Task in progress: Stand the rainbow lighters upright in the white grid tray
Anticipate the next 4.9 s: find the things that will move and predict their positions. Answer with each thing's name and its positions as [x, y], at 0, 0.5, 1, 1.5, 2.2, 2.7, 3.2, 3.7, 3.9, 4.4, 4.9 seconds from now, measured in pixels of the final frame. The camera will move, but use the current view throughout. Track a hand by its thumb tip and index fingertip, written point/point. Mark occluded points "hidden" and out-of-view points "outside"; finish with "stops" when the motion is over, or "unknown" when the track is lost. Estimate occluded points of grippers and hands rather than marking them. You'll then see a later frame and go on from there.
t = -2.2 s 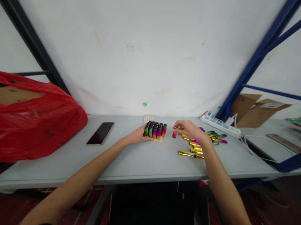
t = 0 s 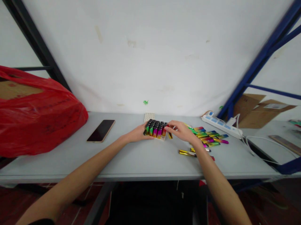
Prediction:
red and gold lighter: [169, 132] [166, 131] stops
silver and gold lighter: [187, 153] [187, 153] [187, 153] [187, 153] [187, 153] [187, 153] [180, 144] [173, 123] [174, 123] [174, 125] [174, 127]
right hand: [165, 128]/[168, 132] [163, 132]/[165, 130] [161, 133]/[167, 133] [162, 132]/[169, 135] [164, 133]/[167, 136] [179, 149]/[179, 145] [175, 140]/[175, 140] [175, 125]/[179, 123] [174, 124]/[173, 118] [171, 115]/[173, 127] [170, 119]/[174, 130]

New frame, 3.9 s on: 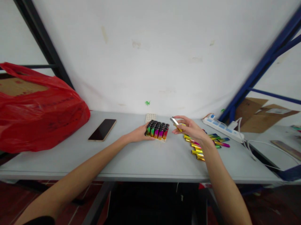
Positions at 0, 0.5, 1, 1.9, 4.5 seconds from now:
silver and gold lighter: [176, 124] [176, 126] [175, 128] [167, 134] [182, 124]
right hand: [175, 126]/[174, 120] [173, 117]/[174, 129] [172, 120]/[176, 132] [164, 132]/[168, 133] [185, 127]/[185, 128]

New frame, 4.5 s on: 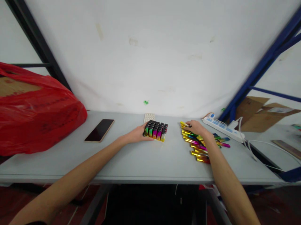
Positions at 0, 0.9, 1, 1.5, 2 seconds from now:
white grid tray filled with lighters: [156, 131] [166, 124] [168, 123] [169, 120] [169, 120]
gold rainbow lighter: [186, 125] [184, 119] [182, 119] [184, 118] [176, 120]
empty white grid tray: [149, 117] [149, 117] [149, 117] [149, 118] [162, 138]
left hand: [155, 141]/[155, 127] [164, 132]/[162, 117] [166, 130]/[163, 116] [155, 129]/[150, 120] [156, 145]/[157, 139]
right hand: [184, 127]/[185, 128] [185, 113]/[183, 117] [183, 115]/[182, 118] [182, 114]/[179, 118] [173, 117]/[179, 127]

